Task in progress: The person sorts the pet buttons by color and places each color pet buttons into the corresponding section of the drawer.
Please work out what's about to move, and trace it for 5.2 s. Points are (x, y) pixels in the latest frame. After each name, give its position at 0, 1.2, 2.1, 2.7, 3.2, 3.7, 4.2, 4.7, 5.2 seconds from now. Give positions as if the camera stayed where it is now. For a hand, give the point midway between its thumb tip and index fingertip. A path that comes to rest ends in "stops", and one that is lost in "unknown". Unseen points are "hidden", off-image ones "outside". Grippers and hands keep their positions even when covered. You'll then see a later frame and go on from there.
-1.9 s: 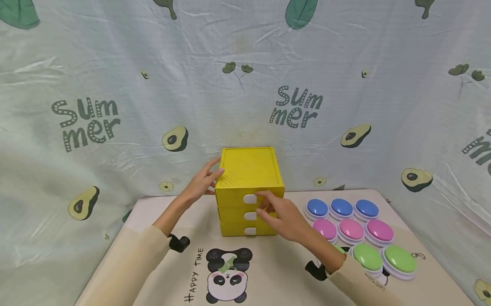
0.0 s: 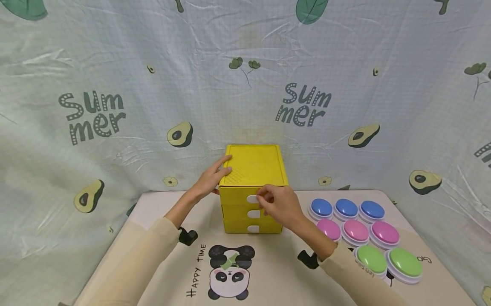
yellow drawer with white handle: (252, 197) (252, 205) (253, 214) (254, 220) stops
right hand: (253, 198) (254, 218) (255, 240) (256, 251) (259, 253) (301, 204) (311, 192) (311, 204) (310, 210)

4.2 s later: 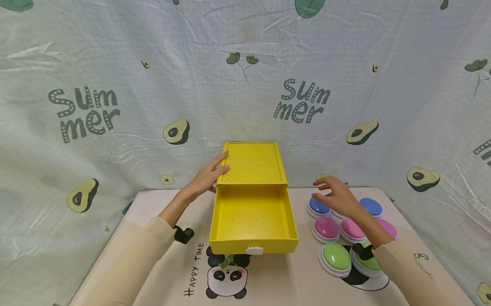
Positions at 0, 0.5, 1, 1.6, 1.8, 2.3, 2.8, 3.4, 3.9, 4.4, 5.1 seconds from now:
blue pet button: (319, 207) (319, 207) (318, 208) (318, 205) (319, 202) (317, 192) (305, 184) (264, 196) (242, 215) (235, 221) (236, 221)
right hand: (310, 190) (309, 202) (308, 208) (309, 202) (310, 199) (308, 192) (295, 186) (254, 200) (232, 220) (226, 224) (225, 226)

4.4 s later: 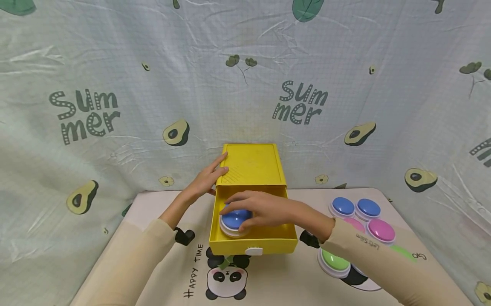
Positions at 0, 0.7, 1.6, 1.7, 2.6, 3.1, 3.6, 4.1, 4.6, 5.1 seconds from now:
right hand: (227, 223) (225, 225) (292, 184) (299, 182) (330, 187) (333, 196) (334, 203) (334, 206) (334, 206) (334, 199)

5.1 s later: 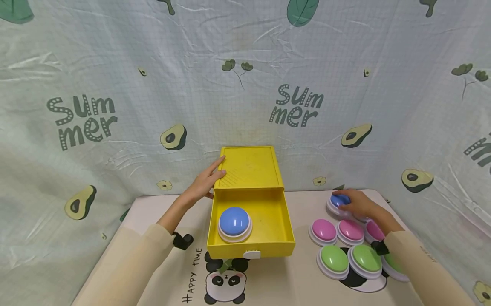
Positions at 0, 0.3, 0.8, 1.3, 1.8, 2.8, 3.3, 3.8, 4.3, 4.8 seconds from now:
blue pet button: (339, 203) (336, 193) (319, 181) (282, 195) (267, 206) stops
right hand: (331, 201) (328, 191) (312, 180) (275, 196) (259, 209) (256, 214) (257, 212) (260, 211) (296, 185) (341, 185)

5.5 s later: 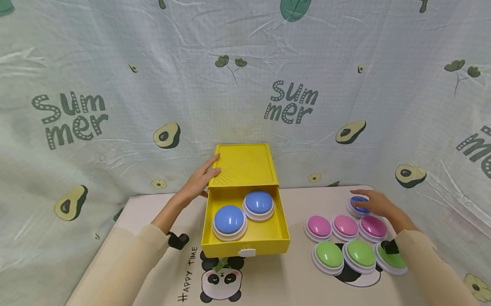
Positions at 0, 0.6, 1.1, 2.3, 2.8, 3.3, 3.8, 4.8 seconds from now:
blue pet button: (358, 206) (357, 206) (356, 202) (324, 183) (290, 193) (269, 212) (265, 222) (263, 224)
right hand: (348, 199) (350, 204) (347, 200) (315, 186) (284, 197) (263, 214) (257, 222) (252, 224)

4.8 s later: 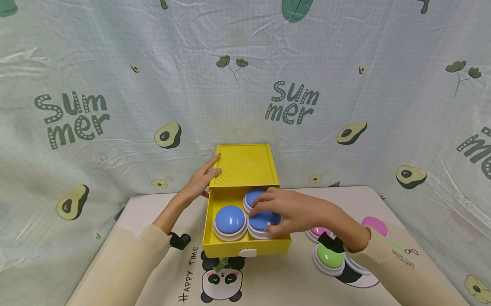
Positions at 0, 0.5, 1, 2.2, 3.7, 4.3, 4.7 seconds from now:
right hand: (253, 224) (253, 229) (254, 223) (257, 231) (253, 253) (249, 256) (247, 260)

